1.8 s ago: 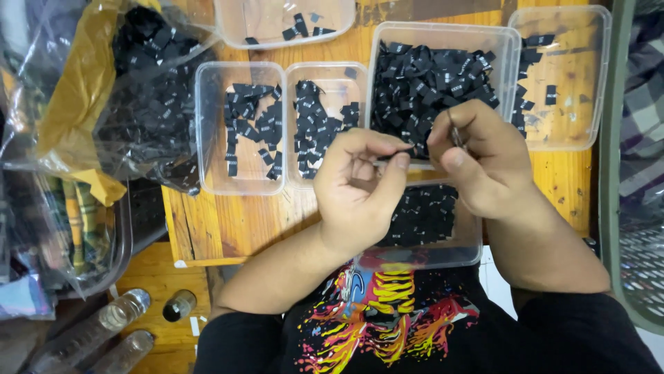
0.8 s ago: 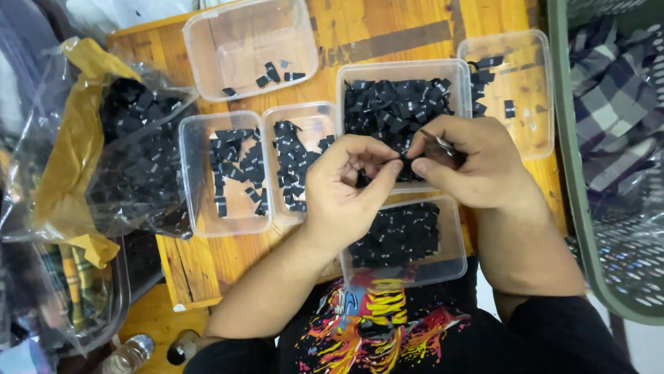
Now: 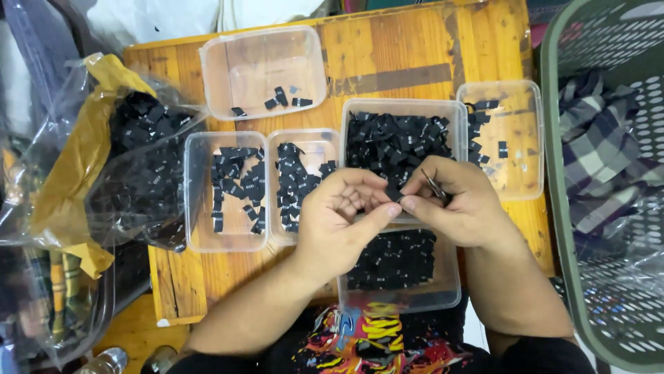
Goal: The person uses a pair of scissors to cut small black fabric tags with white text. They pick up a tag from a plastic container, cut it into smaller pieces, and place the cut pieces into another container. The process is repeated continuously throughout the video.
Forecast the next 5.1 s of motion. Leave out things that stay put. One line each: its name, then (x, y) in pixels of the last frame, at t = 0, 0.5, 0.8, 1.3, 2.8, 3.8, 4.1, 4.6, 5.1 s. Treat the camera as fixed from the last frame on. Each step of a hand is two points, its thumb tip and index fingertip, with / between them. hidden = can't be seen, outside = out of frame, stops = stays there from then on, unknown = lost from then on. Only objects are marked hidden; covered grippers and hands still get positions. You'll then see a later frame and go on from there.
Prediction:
small metal thread snips: (436, 188) (436, 190) (437, 190) (439, 192) (390, 199) stops
small black fabric tag with white text: (394, 194) (381, 200) (392, 199) (396, 203) (369, 184) stops
left hand: (394, 207)/(385, 183) (380, 206)/(374, 201) (389, 205)/(390, 196) (387, 205)/(388, 198) (361, 189)/(364, 182) stops
right hand: (404, 198)/(404, 194) (410, 199)/(403, 190) (402, 200)/(397, 194) (405, 199)/(402, 195) (398, 193)/(376, 209) stops

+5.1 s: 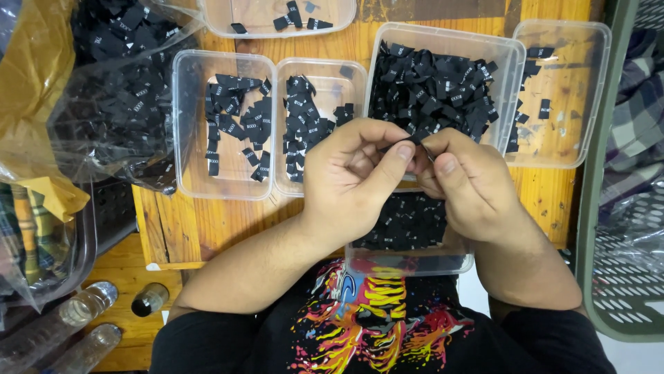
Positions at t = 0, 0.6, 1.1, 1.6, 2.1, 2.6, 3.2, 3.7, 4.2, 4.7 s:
left hand: (406, 144)/(411, 136) (407, 147)/(412, 139) (397, 142)/(399, 133) stops

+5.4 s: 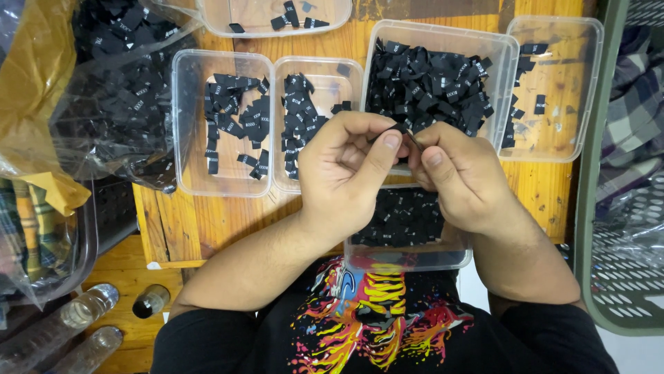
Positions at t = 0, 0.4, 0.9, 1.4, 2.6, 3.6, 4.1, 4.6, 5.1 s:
small metal thread snips: (416, 143) (419, 144) (418, 144) (425, 143) (472, 127) (464, 128) (461, 133) (454, 133) (432, 148)
small black fabric tag with white text: (400, 128) (401, 128) (401, 129) (396, 126) (425, 146) (418, 151) (404, 164) (415, 137) (393, 142)
left hand: (391, 136)/(392, 128) (389, 136)/(390, 128) (392, 138)/(393, 130) (389, 137)/(386, 128) (425, 168)/(416, 127) (409, 155)/(409, 149) (397, 162)/(391, 159) (412, 151)/(408, 134) (392, 148)/(376, 152)
right hand: (434, 140)/(405, 161) (439, 141)/(408, 163) (433, 141)/(404, 163) (437, 148)/(417, 162) (446, 134)/(445, 146) (455, 145)/(438, 134) (452, 151)/(435, 137) (457, 153)/(435, 136) (435, 153)/(427, 140)

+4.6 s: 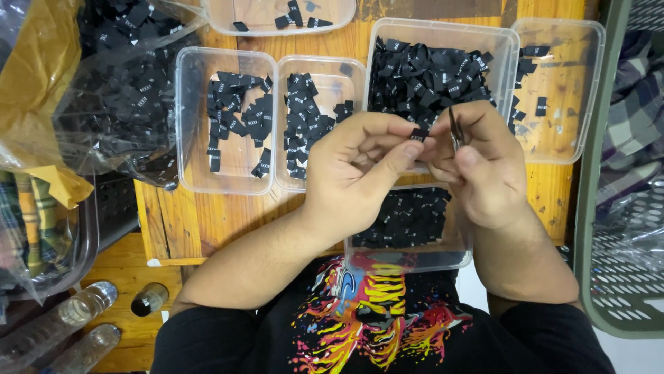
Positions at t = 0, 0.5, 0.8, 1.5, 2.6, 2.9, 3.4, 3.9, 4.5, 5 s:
small metal thread snips: (456, 132) (435, 147) (439, 151) (440, 152) (441, 151) (440, 152) (469, 125) (487, 81) (526, 76) (525, 78)
small black fabric tag with white text: (418, 135) (396, 140) (400, 140) (402, 141) (402, 142) (402, 142) (352, 119) (243, 127) hidden hidden
left hand: (415, 149)/(411, 132) (395, 146)/(380, 150) (398, 146)/(386, 148) (400, 148)/(390, 150) (398, 148)/(389, 149) (400, 148)/(391, 150) (346, 122)/(344, 120) (231, 132)/(233, 132) (374, 145)/(402, 143) (397, 132)/(399, 152)
right hand: (460, 151)/(438, 135) (438, 152)/(429, 140) (437, 155)/(430, 141) (434, 155)/(429, 143) (438, 157)/(432, 145) (435, 156)/(429, 144) (473, 131)/(460, 119) (495, 95)/(495, 83) (528, 95)/(510, 79) (532, 98)/(521, 81)

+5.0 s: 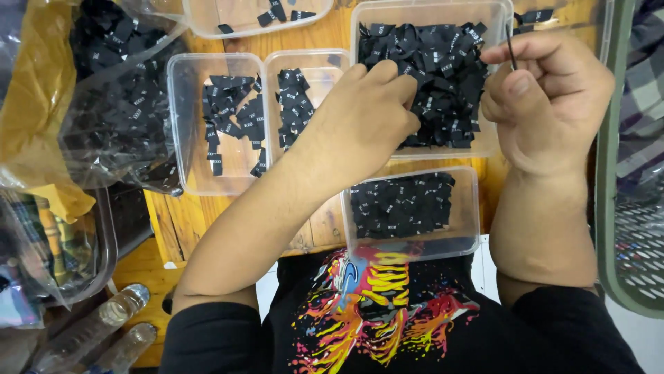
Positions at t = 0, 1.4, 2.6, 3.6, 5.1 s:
small metal thread snips: (510, 52) (459, 108) (436, 108) (462, 112) (422, 116)
small black fabric tag with white text: hidden (413, 107) (393, 104) (414, 118) (392, 105)
left hand: (385, 121)/(388, 143) (406, 116)/(402, 78) (397, 116)/(399, 98) (413, 134)/(407, 85) (384, 118)/(393, 107)
right hand: (518, 73)/(509, 55) (430, 112)/(435, 112) (448, 122)/(430, 103) (430, 123)/(433, 113) (425, 127)/(406, 116)

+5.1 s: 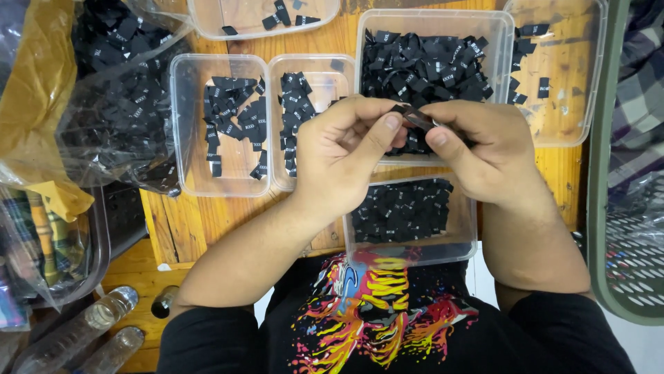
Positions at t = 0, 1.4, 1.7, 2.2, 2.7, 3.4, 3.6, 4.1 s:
left hand: (392, 123)/(400, 113) (397, 127)/(402, 116) (395, 124)/(400, 116) (399, 127)/(412, 114) (397, 128)/(409, 116) (399, 131)/(408, 123) (395, 129)/(402, 122) (398, 131)/(403, 126)
right hand: (431, 133)/(412, 122) (434, 130)/(414, 117) (432, 135)/(412, 124) (431, 134)/(418, 123) (433, 140)/(419, 126) (444, 129)/(421, 121) (437, 134)/(415, 126) (437, 139)/(422, 133)

